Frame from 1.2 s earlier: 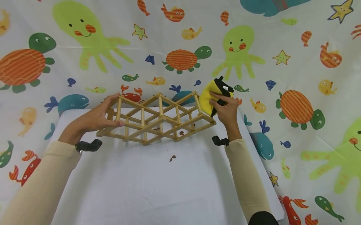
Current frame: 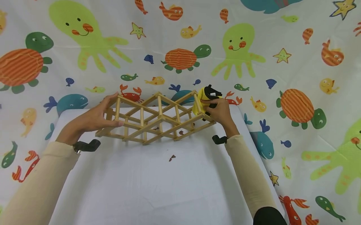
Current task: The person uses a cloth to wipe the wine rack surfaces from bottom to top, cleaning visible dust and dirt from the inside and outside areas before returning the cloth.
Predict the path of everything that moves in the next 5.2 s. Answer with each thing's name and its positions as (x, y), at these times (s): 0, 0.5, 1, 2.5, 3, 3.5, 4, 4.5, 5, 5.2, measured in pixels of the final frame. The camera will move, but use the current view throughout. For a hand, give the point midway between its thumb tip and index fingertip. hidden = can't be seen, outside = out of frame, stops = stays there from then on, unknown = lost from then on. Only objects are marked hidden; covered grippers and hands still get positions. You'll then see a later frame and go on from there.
yellow cloth with black trim: (205, 100) (205, 100) (197, 81) (182, 91) (179, 81) (170, 106) (175, 90) (171, 106) (180, 78) (176, 76)
right hand: (199, 104) (200, 104) (192, 85) (177, 95) (173, 87) (167, 109) (170, 95) (165, 110) (175, 81) (173, 76)

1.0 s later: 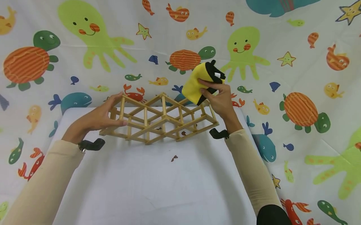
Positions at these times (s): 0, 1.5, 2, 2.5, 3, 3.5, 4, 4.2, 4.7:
yellow cloth with black trim: (202, 82) (186, 92) (183, 82) (174, 107) (180, 91) (175, 107) (184, 79) (182, 76) (146, 87)
right hand: (197, 87) (181, 96) (178, 88) (170, 110) (174, 95) (169, 111) (179, 82) (178, 77) (142, 91)

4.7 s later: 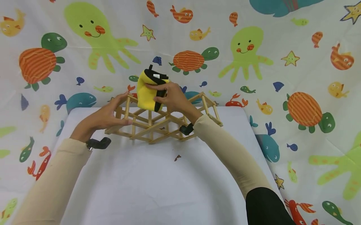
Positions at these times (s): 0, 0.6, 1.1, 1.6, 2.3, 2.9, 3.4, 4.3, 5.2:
yellow cloth with black trim: (151, 90) (151, 102) (152, 101) (149, 90) (140, 100) (141, 98) (142, 105) (142, 89) (143, 86)
right hand: (147, 93) (150, 102) (148, 99) (146, 97) (136, 101) (139, 99) (137, 104) (140, 90) (140, 88)

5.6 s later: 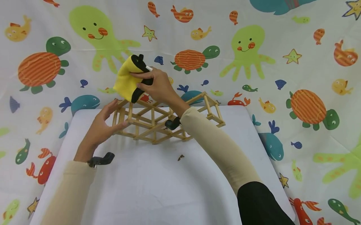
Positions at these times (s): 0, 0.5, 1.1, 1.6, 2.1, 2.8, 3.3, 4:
yellow cloth with black trim: (131, 79) (107, 92) (115, 106) (110, 104) (107, 102) (116, 85) (149, 93) (146, 112)
left hand: (118, 110) (110, 128) (109, 128) (109, 128) (109, 128) (109, 129) (110, 133) (110, 133)
right hand: (129, 80) (106, 91) (112, 104) (108, 98) (106, 104) (114, 88) (147, 95) (143, 115)

